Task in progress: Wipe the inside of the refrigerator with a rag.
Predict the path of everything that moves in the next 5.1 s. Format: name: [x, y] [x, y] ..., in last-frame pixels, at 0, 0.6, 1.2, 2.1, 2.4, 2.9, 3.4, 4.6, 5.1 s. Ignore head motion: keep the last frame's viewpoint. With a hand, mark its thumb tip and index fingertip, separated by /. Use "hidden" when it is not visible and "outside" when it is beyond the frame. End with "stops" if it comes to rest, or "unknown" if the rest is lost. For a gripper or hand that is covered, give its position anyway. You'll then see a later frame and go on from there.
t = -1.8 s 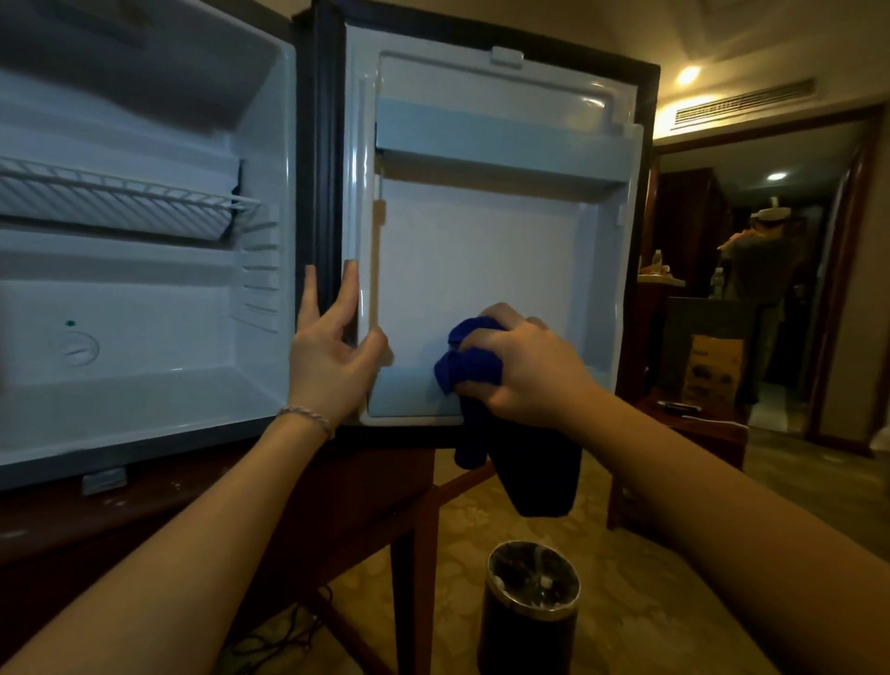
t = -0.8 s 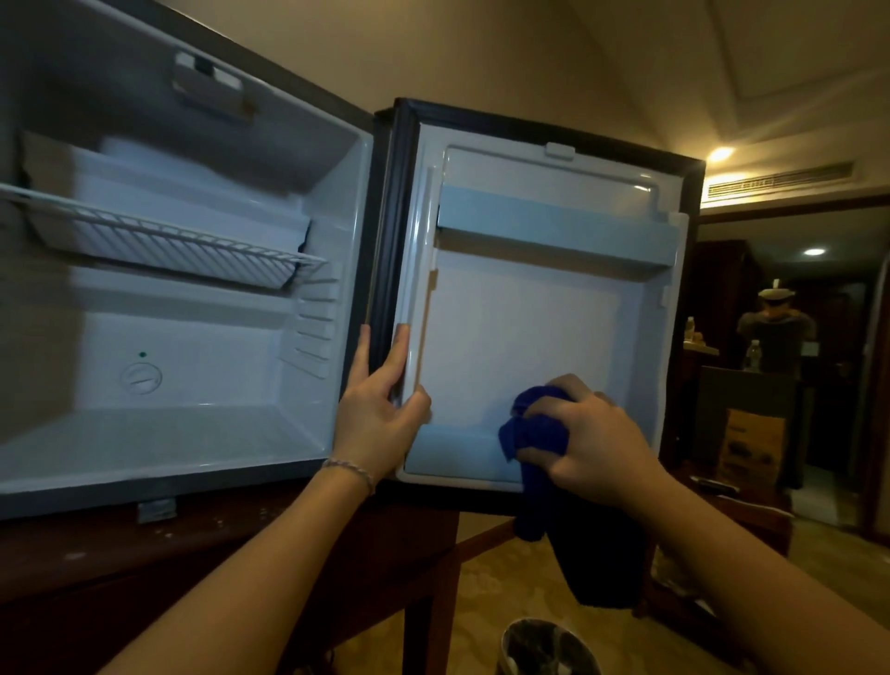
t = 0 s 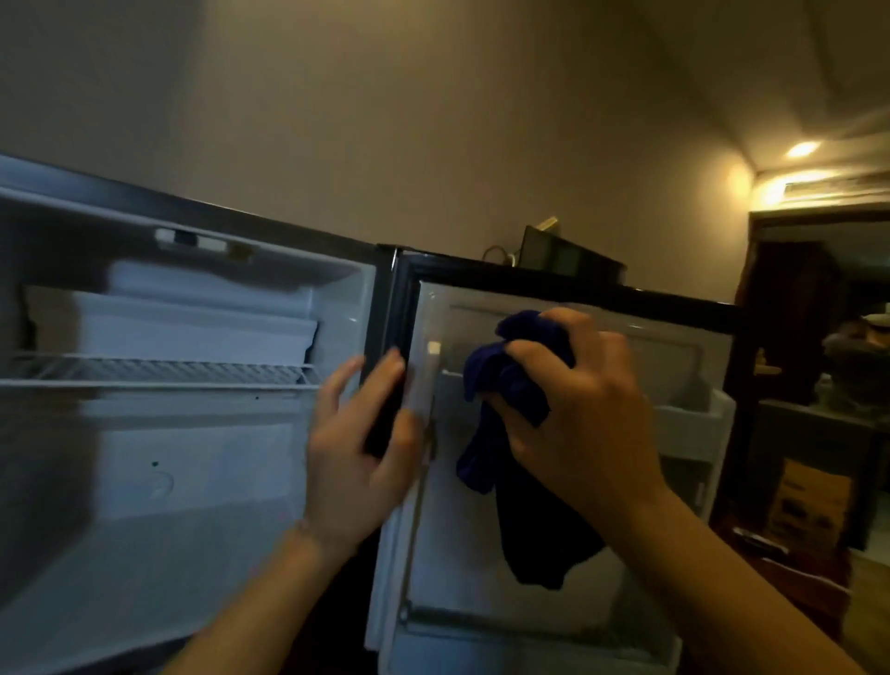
blue rag: [521, 452] [498, 421] [612, 423] [658, 413] [633, 423] [517, 401] [507, 332] [487, 315] [516, 298]
mini fridge door: [556, 480] [584, 395] [573, 385] [578, 384] [580, 384] [581, 377] [586, 376] [581, 366] [575, 354]
left hand: [404, 413]/[397, 359] [458, 247]/[452, 268] [463, 253]/[450, 271] [464, 254]/[449, 273] [464, 256]/[449, 273] [457, 249]/[448, 270] [453, 244]/[455, 269] [448, 232]/[455, 268] [503, 243]/[488, 261]
right hand: [495, 404]/[513, 353] [457, 376]/[470, 349] [566, 386]/[571, 373] [625, 398]/[619, 377] [586, 387]/[581, 369] [498, 381]/[500, 356] [506, 321]/[509, 279] [471, 295]/[481, 249] [484, 307]/[515, 220]

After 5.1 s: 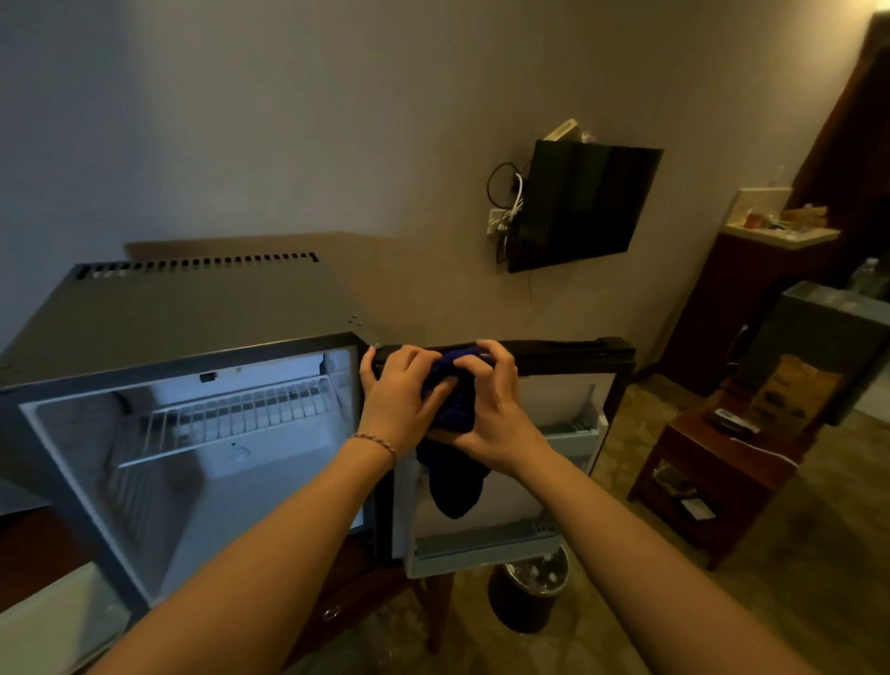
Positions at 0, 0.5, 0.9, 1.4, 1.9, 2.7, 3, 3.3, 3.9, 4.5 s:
blue rag: [453, 425] [475, 414] [487, 417] [453, 438] [406, 465] [414, 519] [422, 529] [429, 484] [436, 564] [434, 467]
mini fridge door: [501, 452] [535, 441] [531, 425] [533, 428] [515, 429] [507, 413] [512, 412] [516, 412] [509, 412] [528, 414]
left hand: [445, 373]/[441, 364] [486, 390]/[448, 362] [484, 364]/[462, 352] [424, 394]/[408, 393] [410, 423]/[398, 418] [403, 484]/[395, 481] [403, 493]/[403, 496] [406, 455]/[411, 459] [394, 530]/[406, 534] [408, 433]/[415, 437]
right hand: [429, 431]/[454, 357] [466, 426]/[465, 355] [479, 419]/[468, 330] [470, 387]/[463, 334] [455, 376]/[461, 335] [448, 362]/[457, 332] [448, 370]/[458, 331] [450, 383]/[456, 343] [449, 376]/[455, 337] [453, 382]/[459, 340]

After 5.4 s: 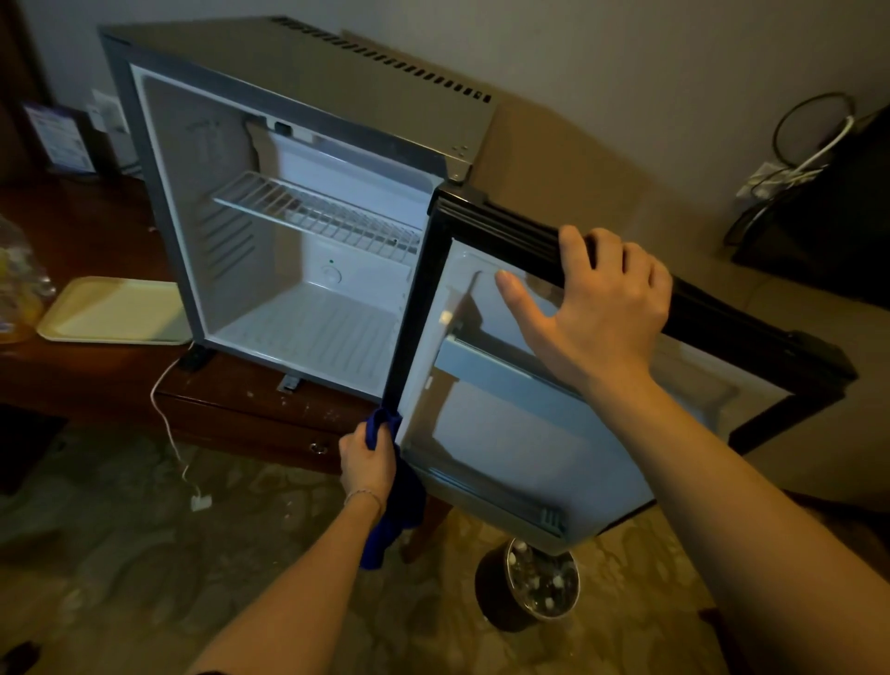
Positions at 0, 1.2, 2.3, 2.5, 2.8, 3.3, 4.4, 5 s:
blue rag: [394, 487] [691, 470] [755, 525] [740, 526] [696, 520] [585, 531] [633, 499] [556, 541]
mini fridge door: [584, 383] [701, 505] [643, 474] [648, 466] [656, 451] [658, 426] [657, 405] [661, 406]
left hand: [384, 421]/[391, 440] [668, 284]/[715, 342] [749, 332]/[689, 318] [767, 328]/[695, 327] [767, 325]/[701, 330] [759, 303]/[691, 314] [754, 291]/[687, 302] [753, 293]/[688, 302]
right hand: [511, 268]/[568, 238] [810, 378]/[823, 291] [817, 469]/[836, 449] [765, 466]/[814, 453] [728, 465]/[764, 464] [636, 513]/[642, 509] [677, 470]/[685, 463] [613, 513]/[606, 509]

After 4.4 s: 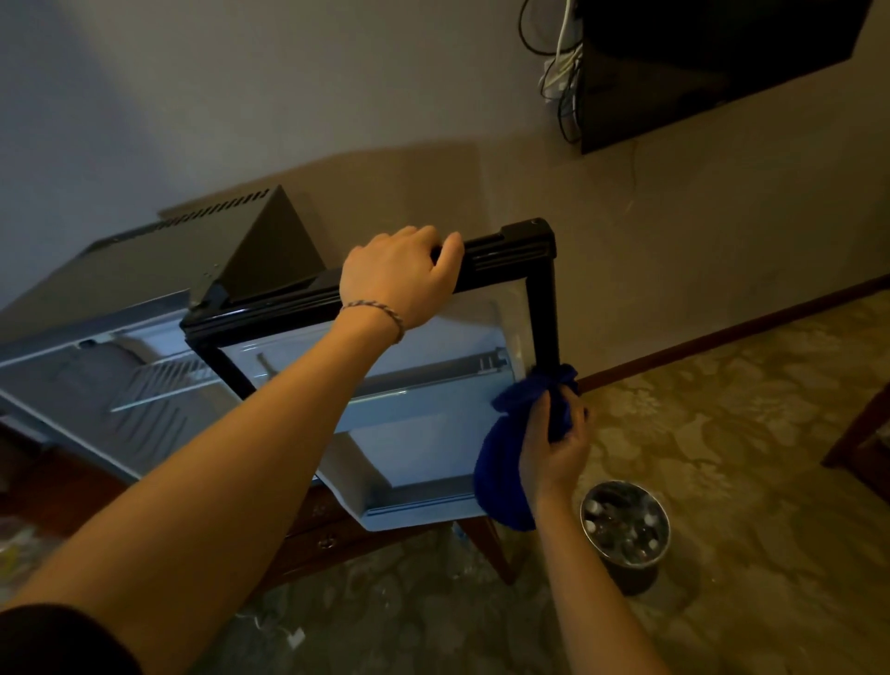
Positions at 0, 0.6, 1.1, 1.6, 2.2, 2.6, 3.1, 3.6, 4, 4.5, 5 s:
blue rag: [517, 445] [520, 511] [515, 452] [524, 510] [501, 416] [523, 491] [564, 511] [476, 639] outside outside outside
mini fridge door: [403, 383] [412, 380] [406, 398] [406, 401] [396, 404] [391, 423] [370, 474] [284, 605] outside [141, 612] [141, 612]
left hand: [455, 230]/[427, 268] [454, 232]/[432, 266] [453, 238]/[430, 274] [452, 242]/[429, 277] [453, 244]/[429, 278] [452, 253]/[429, 285] [443, 288]/[417, 318] [347, 378]/[363, 387] [142, 465]/[180, 413] outside outside
right hand: [539, 397]/[546, 385] [550, 456]/[556, 453] [540, 406]/[547, 398] [544, 464]/[551, 457] [519, 364]/[531, 356] [530, 446]/[547, 431] [586, 452]/[599, 427] [466, 561]/[482, 551] outside/[180, 653] outside outside

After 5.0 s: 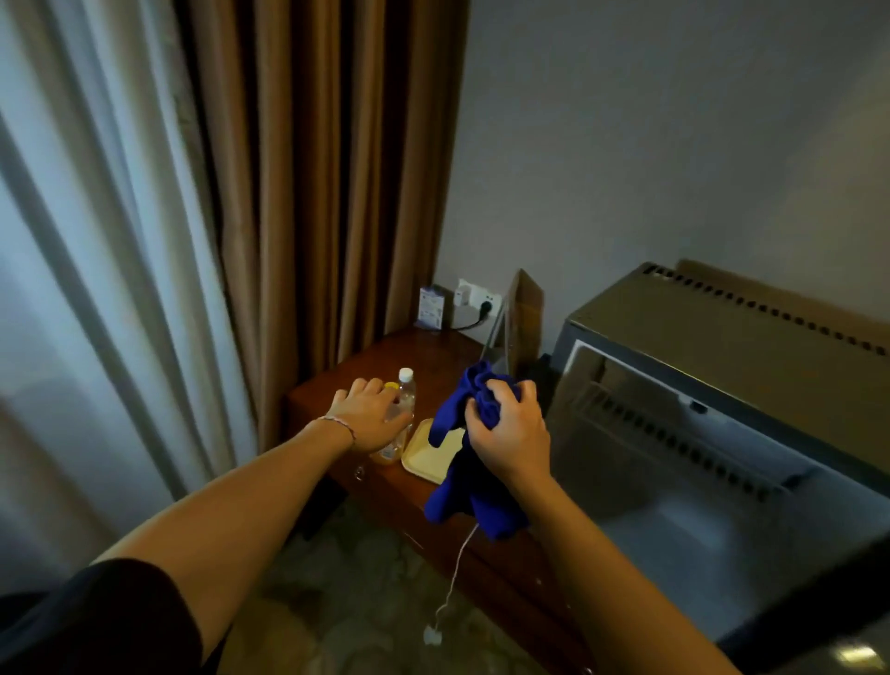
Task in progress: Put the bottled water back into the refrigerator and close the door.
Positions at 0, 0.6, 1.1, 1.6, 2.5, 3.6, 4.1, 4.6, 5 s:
blue rag: [473, 452] [444, 374] [442, 373] [446, 396] stops
yellow-capped plastic bottle: [387, 429] [387, 429] [387, 429] [387, 429] [387, 429] [385, 428] [411, 436] [480, 510] [563, 559]
white-capped water bottle: [403, 404] [403, 404] [403, 404] [403, 404] [403, 404] [413, 409] [445, 429] [529, 521] [623, 585]
left hand: [409, 413]/[396, 398] [397, 346]/[387, 339] [400, 354]/[390, 350] [395, 368]/[386, 365] [390, 364]/[383, 366] [399, 388]/[386, 385] [430, 395]/[416, 389] [505, 471]/[492, 457] [594, 508]/[568, 497]
right hand: [468, 401]/[483, 386] [434, 334]/[446, 331] [436, 350]/[446, 344] [426, 378]/[437, 369] [399, 376]/[406, 369] [422, 390]/[421, 388] [447, 400]/[450, 395] [542, 488]/[541, 480] [639, 541]/[636, 529]

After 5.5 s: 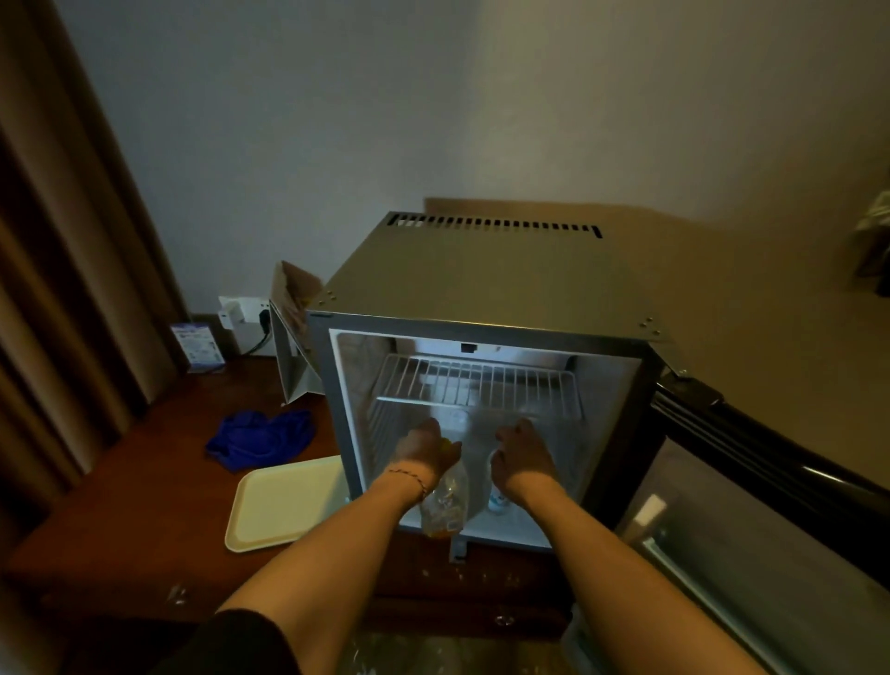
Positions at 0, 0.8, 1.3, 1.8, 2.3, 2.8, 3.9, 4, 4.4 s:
mini fridge door: [758, 557] [758, 557] [758, 557] [758, 557] [758, 557] outside outside outside outside
yellow-capped plastic bottle: [444, 497] [458, 457] [455, 457] [457, 448] [457, 448] [457, 448] [457, 448] [457, 448] hidden
white-capped water bottle: [498, 484] [491, 464] [488, 465] [496, 455] [496, 455] [496, 455] [496, 455] hidden hidden
left hand: [459, 444]/[440, 451] [467, 412]/[465, 413] [474, 423]/[458, 420] [470, 458]/[442, 428] [500, 566]/[454, 526] outside outside outside [290, 579]/[248, 560]
right hand: [496, 448]/[496, 428] [492, 426]/[489, 427] [482, 437]/[491, 415] [482, 468]/[499, 442] [532, 610]/[551, 556] outside outside outside outside/[415, 570]

